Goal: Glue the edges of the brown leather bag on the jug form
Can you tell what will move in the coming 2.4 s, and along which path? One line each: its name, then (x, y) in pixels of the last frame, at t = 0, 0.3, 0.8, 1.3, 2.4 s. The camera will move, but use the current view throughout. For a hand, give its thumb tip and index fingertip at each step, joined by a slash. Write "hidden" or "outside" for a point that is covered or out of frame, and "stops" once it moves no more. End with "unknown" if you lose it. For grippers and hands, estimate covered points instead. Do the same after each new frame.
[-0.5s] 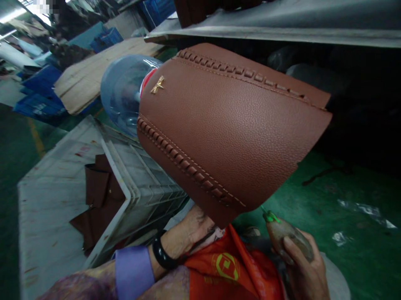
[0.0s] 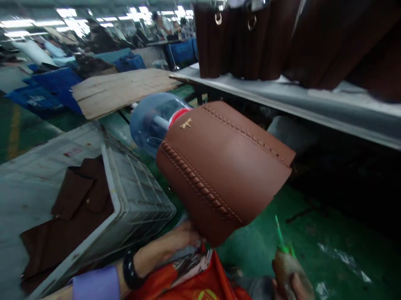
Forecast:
glue squeeze bottle with green nozzle: (279, 265) (283, 258) (288, 248) (281, 230) (267, 229)
left hand: (207, 244)/(211, 247) (161, 133)/(169, 130) (210, 104)/(209, 110) (212, 103)/(203, 116) (212, 109)/(203, 119)

